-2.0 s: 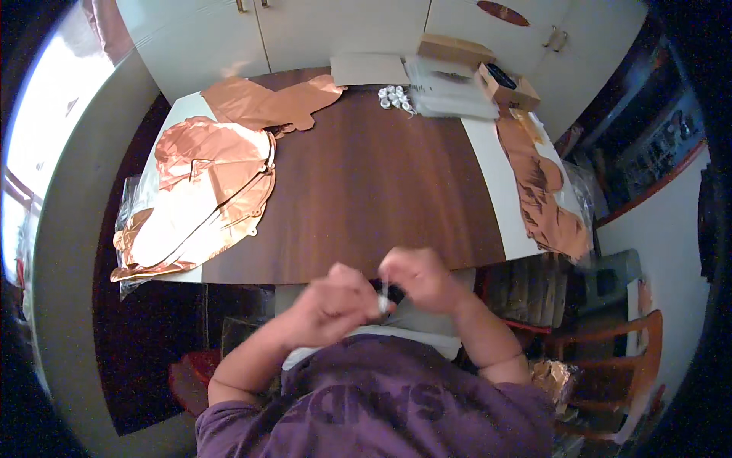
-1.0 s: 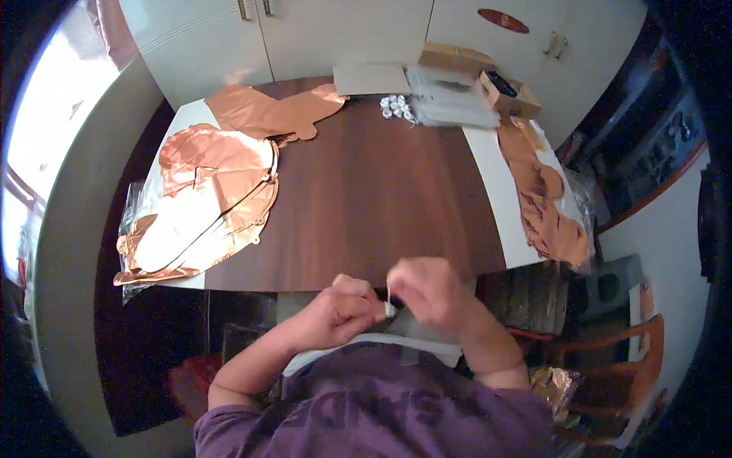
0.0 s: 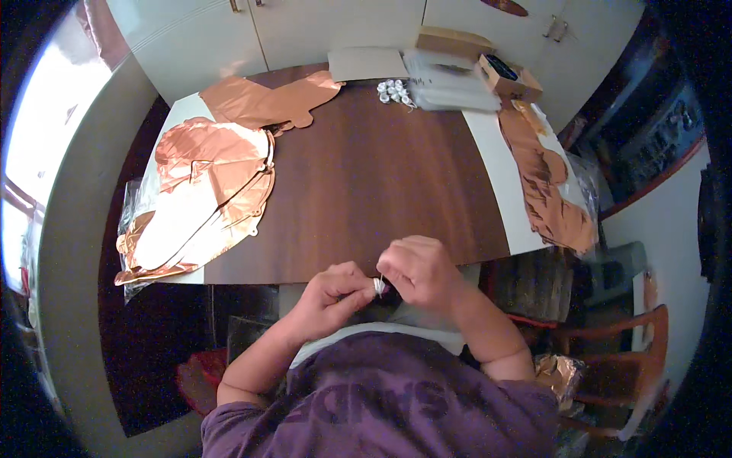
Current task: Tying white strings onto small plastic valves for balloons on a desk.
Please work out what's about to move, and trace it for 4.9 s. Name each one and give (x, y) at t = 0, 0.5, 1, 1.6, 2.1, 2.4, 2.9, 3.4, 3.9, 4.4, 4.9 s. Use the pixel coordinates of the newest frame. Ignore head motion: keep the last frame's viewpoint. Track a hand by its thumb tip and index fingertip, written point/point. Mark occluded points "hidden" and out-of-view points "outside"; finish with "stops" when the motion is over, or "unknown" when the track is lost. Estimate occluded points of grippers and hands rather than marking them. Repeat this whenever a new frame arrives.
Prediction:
white ribbon coil: (379, 285) (377, 274) (381, 278) (390, 223) (385, 209) (399, 110) (394, 102) (388, 103) stops
left hand: (368, 289)/(375, 288) (369, 285)/(374, 279) (380, 287)/(376, 286) (385, 230)/(386, 232) (381, 208)/(385, 214) (361, 187)/(369, 187) (359, 241)/(368, 236) (353, 324)/(357, 317) (350, 327)/(349, 321) (344, 329)/(343, 328) (352, 328)/(352, 325)
right hand: (377, 272)/(386, 274) (378, 283)/(398, 278) (394, 287)/(386, 276) (398, 231)/(393, 219) (395, 211)/(396, 203) (402, 117)/(405, 115) (403, 112)/(402, 107) (381, 323)/(384, 316) (373, 324)/(375, 321) (373, 316)/(375, 315) (374, 315)/(377, 313)

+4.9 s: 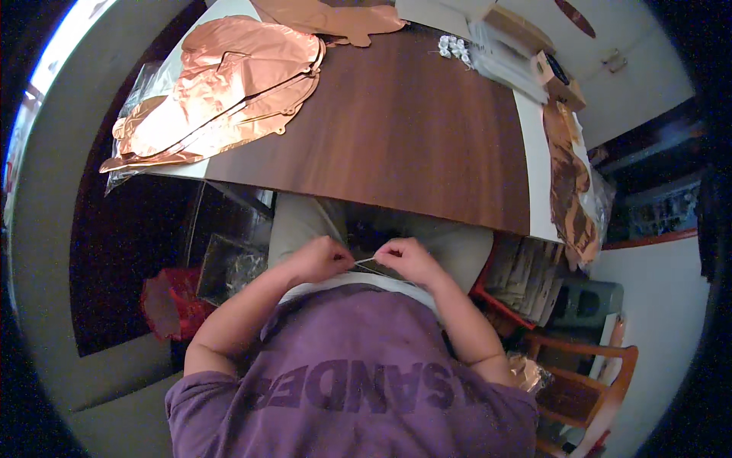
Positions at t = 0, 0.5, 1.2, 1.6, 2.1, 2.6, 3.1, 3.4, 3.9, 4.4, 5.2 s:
white ribbon coil: (364, 261) (356, 261) (358, 254) (363, 242) (371, 219) (430, 254) (434, 247) (419, 209) (405, 188) (404, 179) (400, 167)
left hand: (351, 267)/(350, 264) (344, 261)/(345, 261) (349, 255)/(349, 253) (367, 247)/(364, 245) (368, 187)/(380, 186) (396, 242)/(415, 235) (395, 234)/(423, 228) (399, 225)/(421, 218) (395, 217)/(416, 211) (397, 209)/(420, 202) (390, 198)/(405, 191)
right hand: (376, 258)/(378, 258) (364, 267)/(367, 259) (369, 252)/(372, 251) (376, 233)/(359, 231) (374, 266)/(374, 261) (436, 209)/(432, 216) (439, 217)/(436, 224) (429, 214)/(424, 218) (420, 226)/(419, 231) (420, 219)/(421, 227) (415, 227)/(420, 234)

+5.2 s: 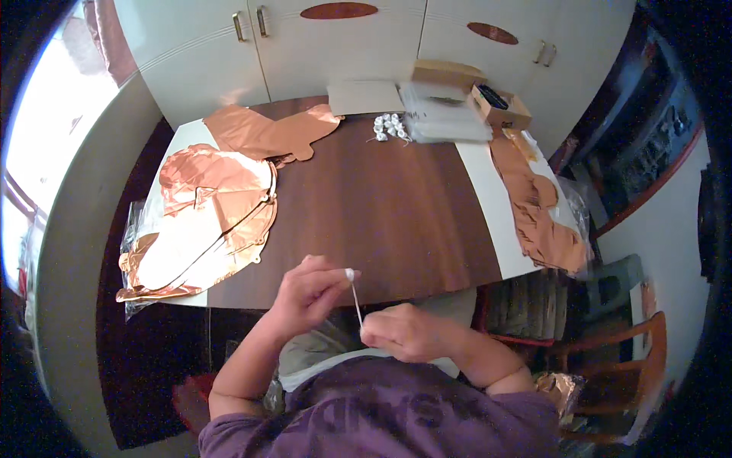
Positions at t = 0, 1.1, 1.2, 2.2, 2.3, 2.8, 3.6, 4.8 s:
white ribbon coil: (350, 276) (385, 313) (359, 286) (380, 307) (364, 279) (370, 287) (378, 292) (395, 158)
left hand: (350, 301)/(360, 294) (357, 308)/(371, 297) (356, 304)/(368, 295) (367, 311)/(374, 307) (362, 291)/(369, 287) (364, 299)/(370, 290) (374, 297)/(377, 296) (370, 192)/(375, 193)
right hand: (372, 322)/(381, 324) (376, 312)/(379, 316) (371, 313)/(376, 316) (376, 299)/(384, 299) (369, 303)/(378, 301) (373, 298)/(381, 297) (386, 296)/(383, 285) (397, 161)/(400, 159)

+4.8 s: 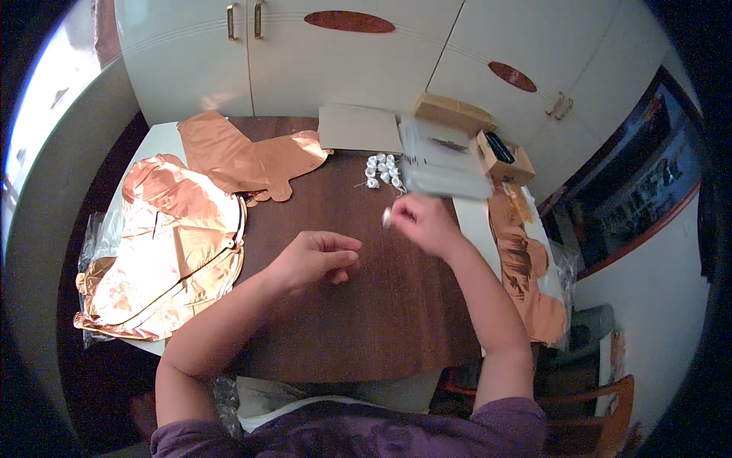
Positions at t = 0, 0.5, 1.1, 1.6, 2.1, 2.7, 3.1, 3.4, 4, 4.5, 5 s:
white ribbon coil: (388, 218) (387, 204) (386, 191) stops
white ribbon coil: hidden hidden hidden hidden hidden hidden hidden (320, 397) (328, 399) (356, 419) (369, 420)
left hand: (355, 258)/(360, 258) (340, 334)/(346, 327) (330, 357)/(337, 349) (333, 363)/(341, 354) (297, 404)/(304, 398) (292, 407)/(291, 401) (295, 404)/(293, 400) (306, 403)/(305, 397) (318, 407)/(320, 404) (342, 430)/(352, 428) (338, 413)/(355, 411)
right hand: (389, 222)/(393, 219) (391, 186)/(394, 189) (391, 191)/(390, 189) (386, 186)/(388, 184) (394, 322)/(398, 320) (335, 401)/(338, 399) (334, 402)/(338, 400) (332, 390)/(334, 390) (337, 396)/(336, 402) (360, 408)/(364, 405) (365, 399)/(367, 400)

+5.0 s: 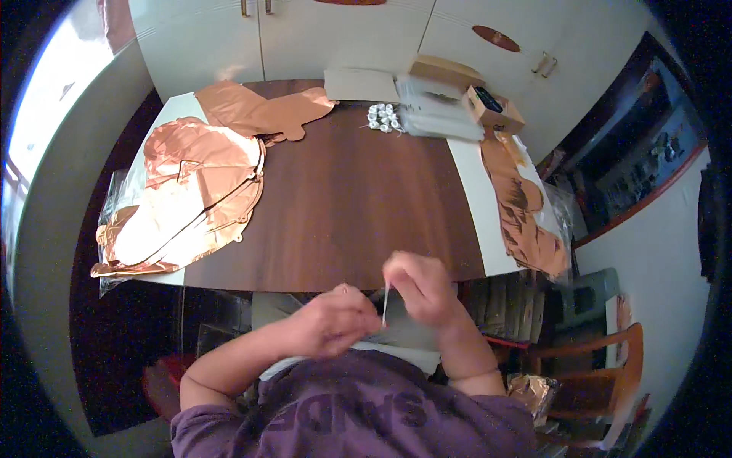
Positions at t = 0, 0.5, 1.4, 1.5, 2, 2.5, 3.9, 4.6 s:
white ribbon coil: (383, 319) (381, 312) (360, 267) (377, 297) (376, 297) (382, 298) (359, 256) (376, 282)
left hand: (353, 315)/(370, 307) (356, 310)/(367, 305) (348, 282)/(359, 275) (353, 298)/(366, 292) (353, 300)/(366, 296) (358, 299)/(367, 296) (355, 279)/(360, 274) (360, 290)/(367, 288)
right hand: (379, 295)/(381, 298) (376, 296)/(379, 298) (367, 310)/(367, 312) (376, 287)/(374, 290) (377, 280)/(379, 288) (377, 287)/(376, 292) (362, 309)/(365, 313) (369, 280)/(373, 283)

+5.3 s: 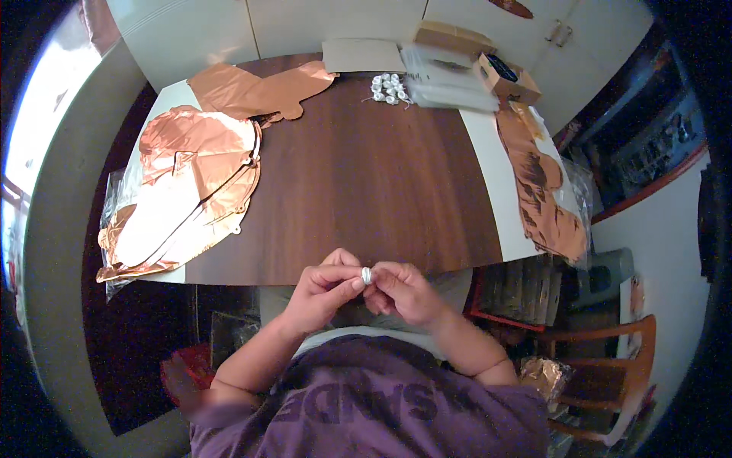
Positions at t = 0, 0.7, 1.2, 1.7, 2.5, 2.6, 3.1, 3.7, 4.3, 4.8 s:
white ribbon coil: (367, 276) (368, 275) (380, 252) (398, 166) (404, 101) (404, 100) (401, 105) stops
left hand: (361, 286)/(372, 275) (360, 298)/(369, 282) (372, 254)/(381, 257) (388, 169)/(393, 167) (353, 256)/(361, 242) (352, 263)/(361, 250) (328, 325)/(333, 313) (318, 328)/(321, 321) (344, 331)/(344, 330) (339, 326)/(337, 328)
right hand: (377, 269)/(373, 292) (381, 279)/(389, 261) (387, 261)/(389, 248) (402, 169)/(409, 164) (414, 113)/(407, 106) (415, 110)/(409, 104) (391, 304)/(390, 294) (360, 331)/(362, 329) (361, 324)/(363, 324) (362, 331)/(362, 327)

